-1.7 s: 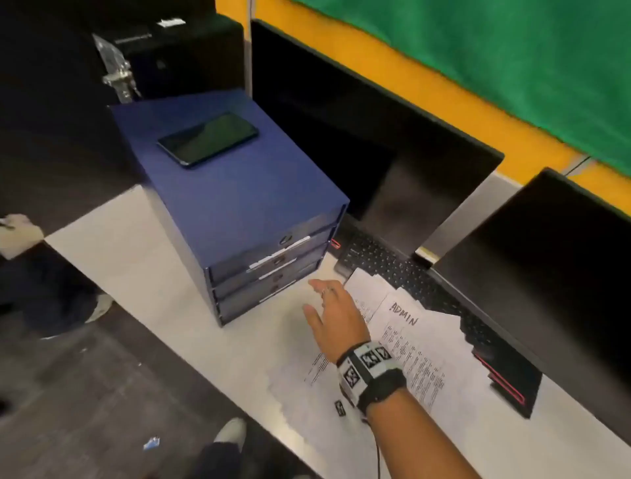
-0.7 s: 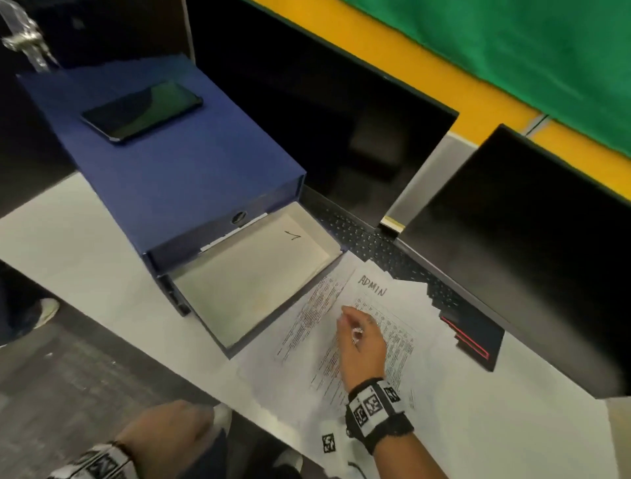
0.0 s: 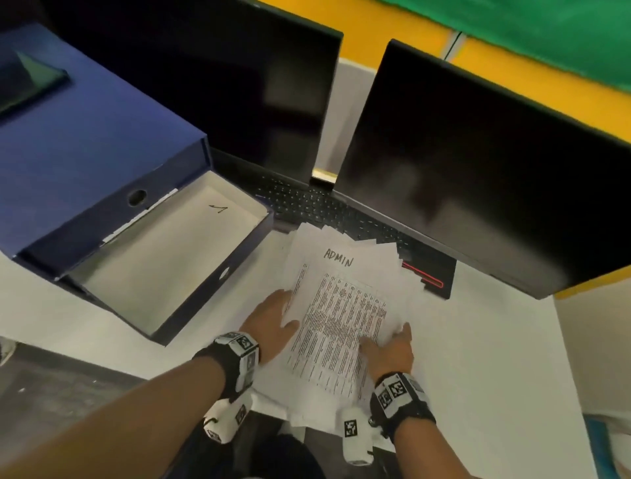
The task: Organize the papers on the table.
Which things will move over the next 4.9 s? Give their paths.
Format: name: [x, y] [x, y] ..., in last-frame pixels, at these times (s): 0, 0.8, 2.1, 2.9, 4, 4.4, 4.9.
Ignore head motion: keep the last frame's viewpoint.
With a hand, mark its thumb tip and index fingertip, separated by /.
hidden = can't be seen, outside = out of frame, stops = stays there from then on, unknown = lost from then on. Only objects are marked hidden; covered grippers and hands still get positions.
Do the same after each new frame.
stack of printed white papers: [337, 326] [309, 307] [282, 254] [257, 254] [299, 313] [311, 314] [289, 286]
left hand: [296, 318]/[287, 286] [280, 268]/[282, 262] [276, 231]/[276, 217] [258, 221]/[258, 211] [276, 287]/[270, 278] [279, 295]/[277, 281] [273, 266]/[274, 241]
right hand: [363, 337]/[407, 326] [353, 333]/[392, 310] [310, 307]/[356, 315] [305, 307]/[349, 307] [458, 271]/[476, 266] [359, 306]/[369, 293] [328, 326]/[378, 319]

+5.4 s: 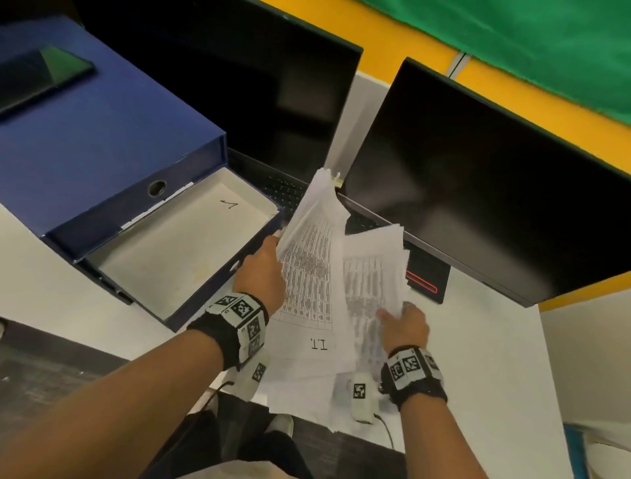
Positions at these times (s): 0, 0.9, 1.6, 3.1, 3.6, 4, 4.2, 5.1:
stack of printed white papers: [311, 272] [309, 306] [338, 311] [369, 260] [369, 250] [389, 262] [393, 239] [367, 253]
left hand: [278, 265]/[277, 242] [281, 290]/[271, 271] [278, 292]/[268, 289] [325, 259]/[314, 241] [292, 243]/[296, 253] [319, 271]/[308, 218] [347, 269]/[319, 199] [321, 262]/[316, 247]
right hand: [383, 309]/[398, 306] [494, 214]/[499, 205] [388, 318]/[395, 306] [402, 266]/[418, 250] [411, 267]/[420, 259] [412, 274]/[420, 264] [429, 266]/[436, 251] [386, 275]/[410, 264]

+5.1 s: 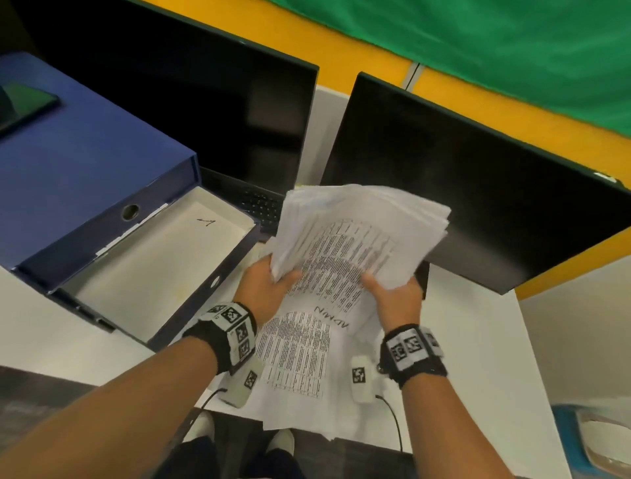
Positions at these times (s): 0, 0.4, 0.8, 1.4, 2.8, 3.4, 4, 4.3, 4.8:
stack of printed white papers: [345, 257] [322, 202] [302, 201] [309, 243] [292, 323] [286, 324] [286, 331] [304, 325] [357, 255]
left hand: [301, 269]/[295, 255] [273, 219]/[274, 211] [256, 214]/[253, 215] [267, 244]/[260, 249] [246, 314]/[237, 290] [242, 315]/[233, 293] [254, 306]/[246, 299] [269, 303]/[251, 292] [306, 246]/[308, 232]
right hand: [365, 276]/[387, 263] [297, 342]/[353, 318] [347, 335]/[359, 331] [395, 325]/[404, 316] [377, 323]/[417, 330] [373, 320]/[392, 324] [429, 254]/[428, 257] [341, 312]/[358, 306] [388, 276]/[403, 256]

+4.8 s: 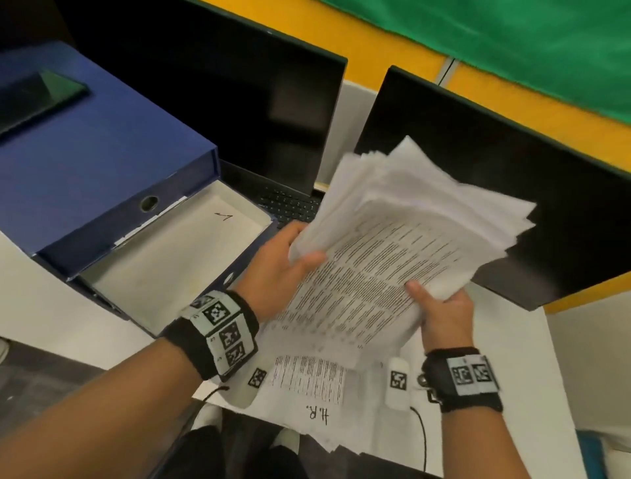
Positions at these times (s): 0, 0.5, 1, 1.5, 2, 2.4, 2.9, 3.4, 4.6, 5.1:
stack of printed white papers: [375, 262] [370, 270] [364, 268] [383, 266] [358, 225] [321, 197] [330, 225] [307, 323] [312, 325] [291, 259]
left hand: [322, 250]/[324, 234] [296, 251]/[300, 247] [284, 244]/[291, 246] [329, 262]/[306, 213] [300, 231]/[299, 235] [283, 210]/[282, 206] [293, 234]/[287, 228] [284, 315]/[273, 306] [283, 299]/[275, 279] [264, 243]/[270, 212]
right hand: [406, 285]/[424, 265] [402, 282]/[423, 265] [401, 280]/[421, 265] [403, 287]/[422, 267] [348, 321]/[389, 321] [318, 342]/[368, 333] [389, 335]/[401, 339] [488, 293]/[504, 295] [365, 331]/[366, 316] [323, 336]/[358, 314]

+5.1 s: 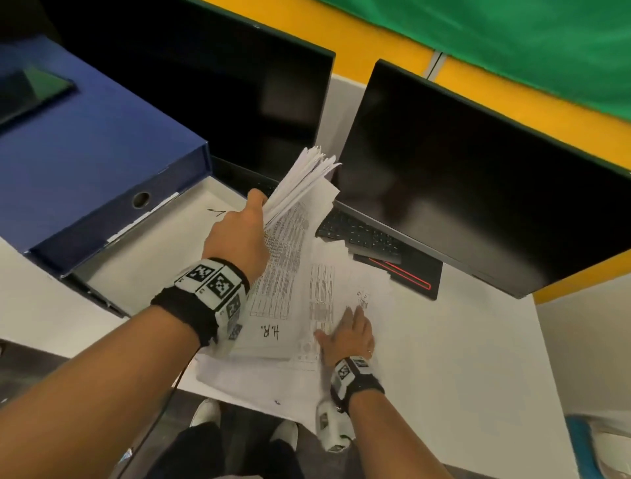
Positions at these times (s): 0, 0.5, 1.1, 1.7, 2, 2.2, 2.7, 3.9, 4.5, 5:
stack of printed white papers: [286, 252] [279, 246] [288, 254] [285, 293] [310, 317] [313, 314] [360, 246] [309, 181] [315, 171] [324, 206]
left hand: [259, 237]/[263, 207] [254, 230]/[254, 202] [257, 236]/[256, 211] [284, 286]/[272, 274] [280, 295]/[261, 284] [283, 293]/[284, 274] [298, 240]/[284, 216] [270, 189]/[265, 176] [277, 184]/[273, 164] [286, 202]/[282, 188]
right hand: [318, 329]/[353, 307] [314, 324]/[360, 309] [369, 305]/[381, 304] [401, 278]/[417, 271] [339, 318]/[363, 302] [340, 315]/[379, 303] [386, 274]/[410, 250] [350, 324]/[361, 328] [307, 335]/[320, 324] [363, 334]/[365, 334]

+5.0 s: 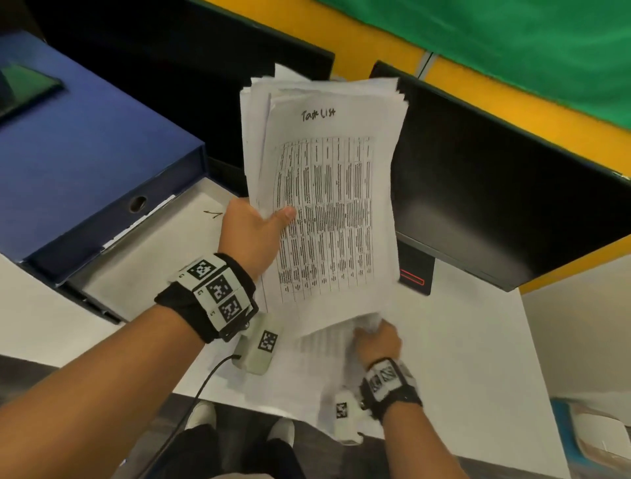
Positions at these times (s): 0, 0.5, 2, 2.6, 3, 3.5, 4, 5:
stack of printed white papers: [325, 207] [309, 314] [298, 270] [304, 310] [307, 313] [326, 316] [318, 310] [360, 264]
left hand: [288, 204]/[282, 189] [292, 296]/[275, 295] [265, 264]/[262, 245] [268, 301]/[256, 282] [269, 304]/[262, 293] [273, 283]/[264, 297] [288, 299]/[282, 283] [325, 230]/[311, 215]
right hand: [362, 331]/[364, 331] [474, 280]/[485, 278] [358, 320]/[365, 321] [409, 325]/[410, 320] [476, 251]/[488, 248] [359, 308]/[383, 290] [349, 316]/[376, 300] [419, 250]/[450, 229]

